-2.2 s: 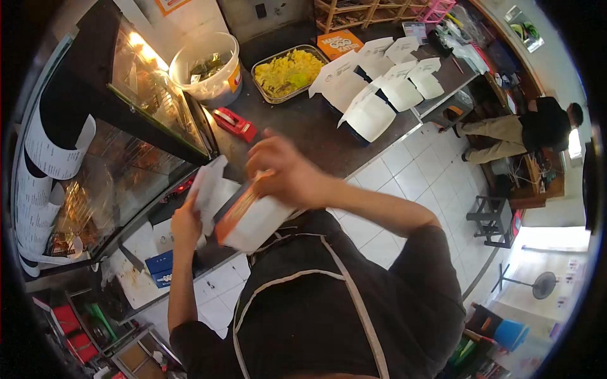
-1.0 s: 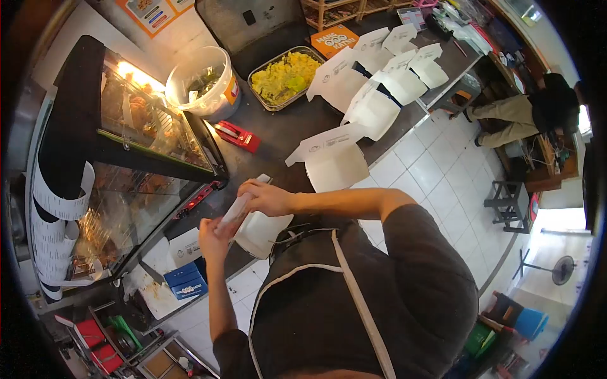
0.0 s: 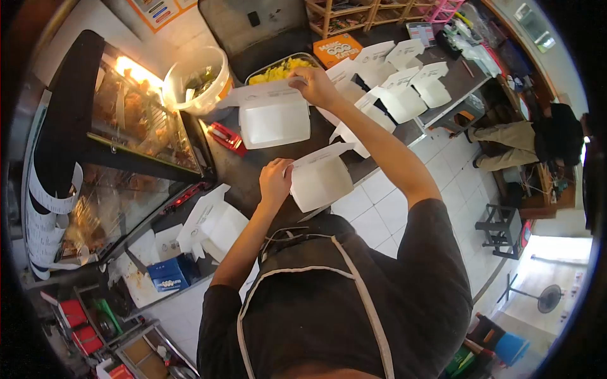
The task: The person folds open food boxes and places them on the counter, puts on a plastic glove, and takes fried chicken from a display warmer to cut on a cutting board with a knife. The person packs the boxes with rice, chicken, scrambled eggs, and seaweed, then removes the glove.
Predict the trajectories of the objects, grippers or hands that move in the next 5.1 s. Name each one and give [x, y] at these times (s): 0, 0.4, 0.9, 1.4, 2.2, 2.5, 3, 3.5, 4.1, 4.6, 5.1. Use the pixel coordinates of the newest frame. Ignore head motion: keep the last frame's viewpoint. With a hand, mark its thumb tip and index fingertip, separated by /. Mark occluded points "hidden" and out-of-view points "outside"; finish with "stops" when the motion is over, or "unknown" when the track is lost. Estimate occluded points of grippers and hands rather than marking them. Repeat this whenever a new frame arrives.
orange and white food box: [321, 180] [311, 162] [304, 158] [294, 169] [315, 149] stops
white food box: [273, 118] [289, 115] stops
orange and white food box: [216, 227] [216, 227] [216, 227] [216, 227] [216, 227] [216, 227] [222, 223] [236, 256] [233, 206] [216, 220] [238, 242]
red tape dispenser: [227, 138] [227, 138] [227, 138] [227, 138] [227, 138] [227, 138] [227, 138] [214, 135] [307, 86] [461, 62] [437, 60]
left hand: [293, 166]/[292, 161] [281, 147]/[279, 142] [268, 147]/[261, 142] [254, 170]/[251, 169] [277, 138]/[271, 134] [227, 221]/[216, 219] [221, 252]/[217, 253] [224, 283]/[221, 280] [225, 239]/[223, 239] [229, 243]/[226, 247] [263, 261]/[255, 267]
right hand: [292, 84]/[291, 80] [298, 90]/[295, 79] [345, 165]/[355, 153] [354, 152]/[356, 153] [355, 153]/[355, 150] [351, 171]/[350, 164] [259, 205]/[255, 198] [218, 152]/[225, 141] [323, 119]/[336, 103] [462, 73]/[468, 73] [454, 64]/[457, 62]

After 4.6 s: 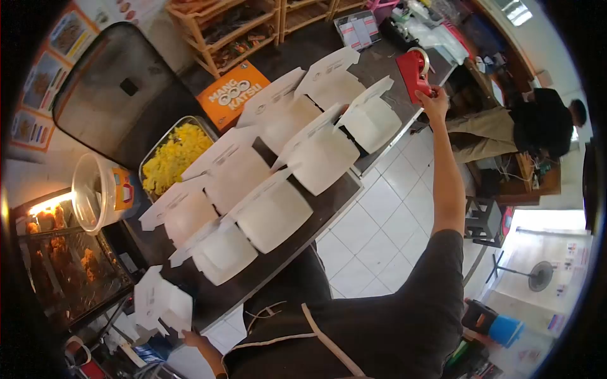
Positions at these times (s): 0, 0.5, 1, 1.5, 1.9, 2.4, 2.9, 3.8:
orange and white food box: [166, 305] [183, 334] [188, 335] [181, 334] [155, 325] [147, 306] [145, 253] [125, 256]
red tape dispenser: [414, 75] [379, 67] stops
left hand: [182, 327]/[181, 328] [206, 353]/[203, 355] [192, 351]/[190, 345] [175, 326]/[182, 319] [138, 323]/[145, 309] [133, 301]/[141, 287] [131, 268]/[140, 256] [106, 263]/[115, 256]
right hand: [417, 91]/[426, 88] [406, 70]/[410, 66] [191, 312]/[177, 285] [178, 328]/[171, 309] [162, 306]/[158, 290] [153, 300]/[153, 276] [230, 305]/[230, 288] [194, 313]/[188, 301]

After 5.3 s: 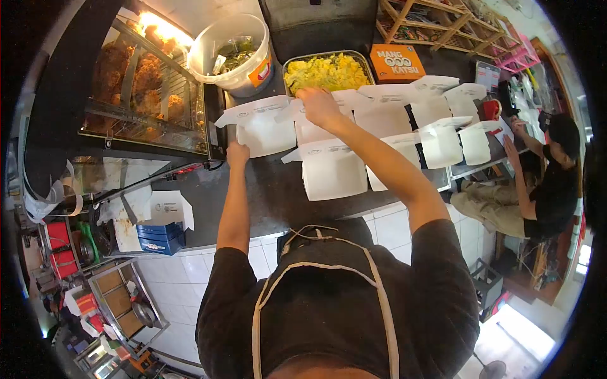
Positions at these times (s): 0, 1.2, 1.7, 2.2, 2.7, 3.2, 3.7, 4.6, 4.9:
stack of blue food boxes: [162, 231] [165, 248] [181, 243] [168, 222] [166, 216] [166, 216] [166, 216] [167, 213] [170, 208]
blue and white food box: hidden hidden hidden [225, 222] [228, 232] [250, 226] [257, 170] stops
left hand: [244, 144]/[237, 139] [152, 262]/[161, 251] [160, 257]/[161, 238] [156, 253]/[158, 247] [209, 238]/[208, 223] [216, 227]/[227, 220] [224, 187]/[227, 183] [143, 230]/[133, 240] [158, 223]/[155, 238]
right hand: [308, 105]/[302, 101] [168, 261]/[169, 254] [201, 243]/[207, 235] [242, 222]/[245, 215] [217, 226]/[220, 220] [278, 223]/[275, 231] [311, 208]/[310, 211] [323, 239]/[361, 205] [411, 293]/[470, 266]

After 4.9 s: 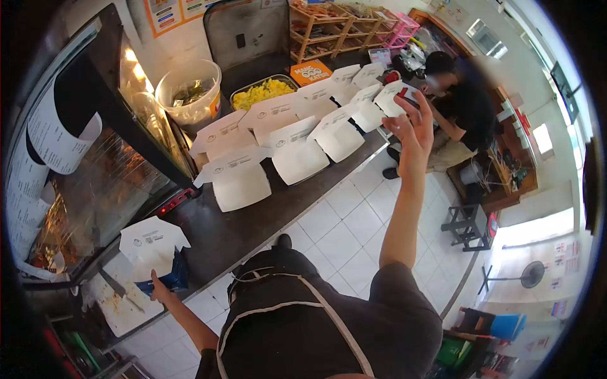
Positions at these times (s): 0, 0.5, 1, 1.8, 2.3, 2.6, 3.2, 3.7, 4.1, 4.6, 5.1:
stack of blue food boxes: [158, 260] [156, 267] [169, 277] [185, 287] [183, 273] [185, 274] [189, 280] [178, 301] [160, 291] [143, 298] [150, 297]
white food box: hidden hidden hidden hidden [202, 264] [250, 232] [246, 225] stops
orange and white food box: hidden hidden hidden hidden hidden hidden hidden hidden [144, 308] [160, 239] [174, 228]
left hand: [153, 269]/[153, 293] [158, 282]/[163, 276] [186, 298]/[183, 293] [132, 297]/[126, 290] [150, 281]/[150, 267] [150, 283]/[149, 270] [158, 283]/[158, 281] [150, 305]/[153, 292] [140, 293]/[136, 269] [120, 315]/[108, 291] [129, 309]/[120, 292]
right hand: [396, 117]/[411, 95] [430, 98]/[432, 89] [240, 198]/[230, 172] [169, 276]/[166, 278] [215, 234]/[207, 234] [255, 206]/[252, 202] [178, 277]/[173, 278] [156, 300]/[150, 302] [135, 299]/[125, 301] [149, 214]/[147, 213] [142, 269]/[130, 263]

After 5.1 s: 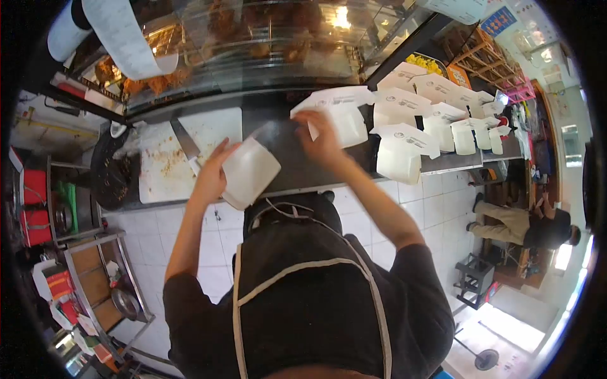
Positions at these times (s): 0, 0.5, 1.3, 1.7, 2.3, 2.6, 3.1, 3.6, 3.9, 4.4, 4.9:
stack of blue food boxes: [247, 171] [248, 179] [231, 184] [201, 141] [207, 146] [223, 162] [205, 244] [164, 293] [144, 284] [101, 157] [101, 143]
orange and white food box: hidden hidden hidden [262, 176] [330, 168] [292, 191] stops
left hand: [229, 169]/[239, 143] [233, 169]/[241, 156] [209, 156]/[222, 151] [173, 148]/[183, 141] [159, 156]/[165, 143] [166, 184]/[172, 169] [175, 306]/[168, 298] [145, 335]/[148, 326] [125, 313]/[128, 306] [116, 296]/[121, 295] [105, 263]/[108, 261]
right hand: [301, 132]/[296, 118] [263, 160]/[257, 151] [237, 170]/[236, 169] [310, 150]/[309, 144] [358, 145]/[362, 126] [267, 157]/[271, 127] [193, 229]/[199, 232] [142, 281]/[153, 283] [124, 271]/[135, 275] [86, 172]/[98, 168] [125, 222]/[129, 218]

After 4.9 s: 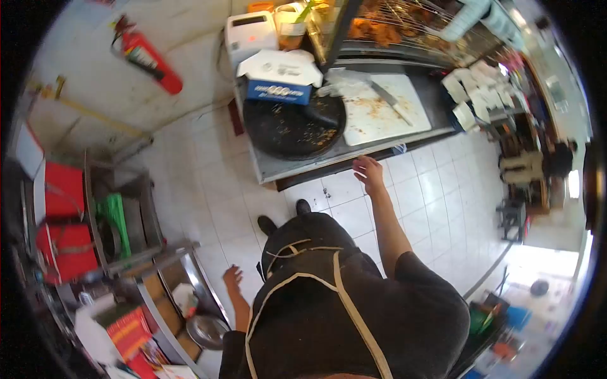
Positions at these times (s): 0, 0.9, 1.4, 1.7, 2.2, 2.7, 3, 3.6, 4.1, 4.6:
wrapped white rice portion: hidden hidden hidden hidden hidden hidden hidden [49, 197] [34, 194] [123, 156]
left hand: [233, 267]/[234, 264] [411, 127]/[406, 123] [429, 162]/[426, 157] [431, 154]/[429, 152] [327, 213]/[323, 213] [163, 258]/[165, 259] [107, 231]/[105, 227] [79, 224]/[81, 221] [72, 206]/[74, 201] [121, 163]/[129, 152]
right hand: [363, 155]/[360, 154] [409, 121]/[407, 123] [417, 149]/[403, 142] [429, 112]/[406, 112] [321, 125]/[314, 131] [154, 124]/[156, 114] [57, 146]/[54, 143] [52, 195]/[50, 198] [34, 193]/[33, 193] [110, 155]/[131, 137]

